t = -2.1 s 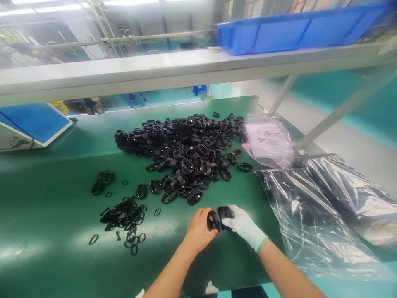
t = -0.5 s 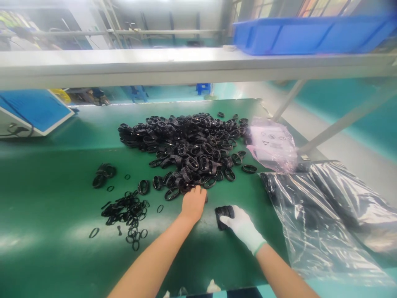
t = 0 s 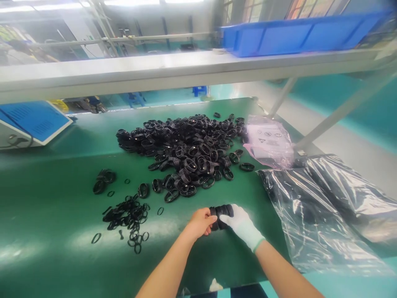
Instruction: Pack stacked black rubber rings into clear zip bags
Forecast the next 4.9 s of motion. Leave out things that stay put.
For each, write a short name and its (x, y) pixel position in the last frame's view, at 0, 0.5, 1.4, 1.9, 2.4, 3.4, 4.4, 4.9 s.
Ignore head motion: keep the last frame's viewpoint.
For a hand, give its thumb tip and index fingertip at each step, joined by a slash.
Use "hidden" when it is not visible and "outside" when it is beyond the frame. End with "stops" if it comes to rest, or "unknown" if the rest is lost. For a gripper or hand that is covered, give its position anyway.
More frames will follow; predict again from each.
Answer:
stack of black rubber rings: (223, 216) (220, 216) (219, 218) (217, 217) (221, 219) (214, 212) (343, 266) (313, 226)
clear zip bag of rings: (313, 223) (313, 223) (313, 223) (313, 223) (313, 223) (313, 223) (389, 222) outside
left hand: (216, 217)/(212, 222) (216, 214)/(213, 220) (211, 223)/(208, 225) (210, 228)/(207, 213) (216, 240)/(211, 210) (212, 227)/(208, 208) (325, 249)/(321, 250) (337, 254)/(339, 256)
right hand: (224, 216)/(226, 212) (219, 223)/(226, 212) (219, 223)/(225, 212) (215, 225)/(230, 206) (227, 208)/(225, 210) (214, 219)/(227, 198) (359, 290)/(339, 237) (318, 242)/(317, 210)

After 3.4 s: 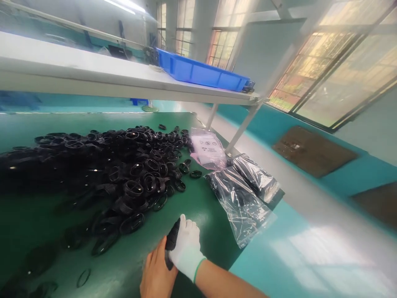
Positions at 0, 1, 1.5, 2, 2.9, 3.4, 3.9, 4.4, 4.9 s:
stack of black rubber rings: (172, 240) (266, 234) (248, 212) (238, 207) (239, 213) (237, 204) (239, 195) stops
clear zip bag of rings: (237, 204) (282, 192) (284, 181) (268, 183) (259, 191) (260, 189) (261, 188) (262, 184) (259, 185)
left hand: (173, 260)/(165, 238) (256, 227)/(255, 229) (263, 227)/(263, 228) (253, 228)/(255, 230) (239, 235)/(242, 240) (239, 241)/(243, 240) (240, 189)/(240, 188) (238, 189)/(237, 188) (240, 189)/(239, 183)
right hand: (174, 249)/(185, 216) (276, 246)/(260, 213) (252, 223)/(247, 199) (235, 212)/(245, 196) (237, 222)/(241, 200) (229, 209)/(242, 193) (244, 206)/(241, 202) (242, 204)/(239, 203) (241, 204)/(237, 202)

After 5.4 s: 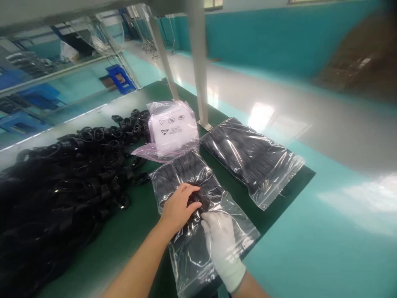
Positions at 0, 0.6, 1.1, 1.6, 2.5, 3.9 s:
stack of black rubber rings: (198, 204) (183, 216) hidden hidden (172, 221) (171, 213)
clear zip bag of rings: (198, 217) (194, 220) (190, 223) (188, 223) (184, 227) (179, 228)
left hand: (197, 201)/(200, 190) (185, 277)/(191, 288) (184, 276)/(190, 289) (181, 275)/(188, 287) (172, 282)/(184, 288) (177, 217)/(180, 211)

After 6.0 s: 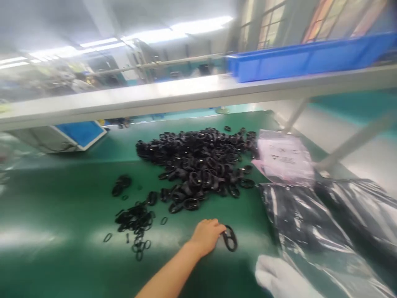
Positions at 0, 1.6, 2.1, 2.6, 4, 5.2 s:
stack of black rubber rings: (230, 238) hidden hidden (224, 234) (224, 237) (219, 237)

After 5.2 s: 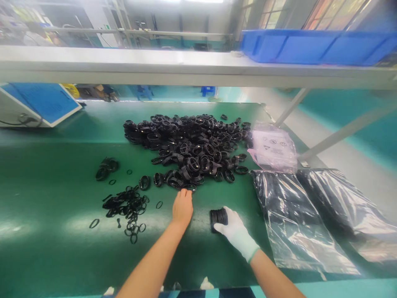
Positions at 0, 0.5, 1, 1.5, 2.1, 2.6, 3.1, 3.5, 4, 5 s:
stack of black rubber rings: (218, 219) (217, 220) (218, 222) (217, 220) (214, 221) (217, 225) (214, 221) (211, 215) (289, 267) (316, 233)
clear zip bag of rings: (296, 219) (296, 219) (296, 219) (296, 219) (296, 219) (296, 219) (296, 219) (296, 219) (296, 219) (316, 210)
left hand: (193, 201)/(197, 199) (209, 222)/(208, 224) (197, 206)/(194, 204) (200, 228)/(201, 203) (206, 240)/(209, 211) (210, 244)/(209, 213) (206, 238)/(208, 213) (203, 227)/(207, 209) (261, 248)/(262, 230) (307, 243)/(310, 244)
right hand: (220, 227)/(226, 209) (221, 226)/(226, 209) (216, 225)/(227, 210) (216, 226)/(226, 210) (217, 226)/(227, 210) (227, 222)/(226, 211) (208, 230)/(230, 211) (207, 222)/(229, 207) (282, 276)/(301, 253) (303, 238)/(326, 224)

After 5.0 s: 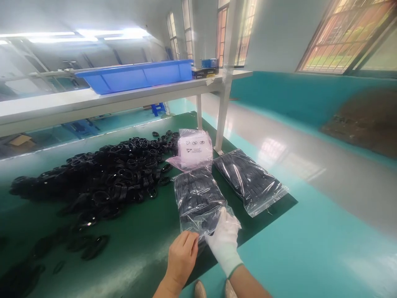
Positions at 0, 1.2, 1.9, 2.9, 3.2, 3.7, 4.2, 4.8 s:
stack of black rubber rings: (214, 223) (214, 220) (225, 228) (230, 223) (230, 218) stops
clear zip bag of rings: (202, 204) (202, 211) (206, 209) (209, 207) (209, 207) (211, 208) (212, 212) (213, 214)
left hand: (194, 241)/(199, 240) (210, 230)/(206, 218) (215, 236)/(213, 224) (220, 233)/(219, 220) (220, 231)/(218, 219) (228, 253)/(228, 240) (247, 259)/(246, 241) (243, 259)/(246, 248)
right hand: (207, 233)/(223, 210) (209, 222)/(228, 205) (231, 236)/(236, 215) (242, 242)/(242, 222) (240, 244)/(240, 218) (248, 247)/(235, 240) (236, 245)/(230, 239) (232, 246)/(226, 237)

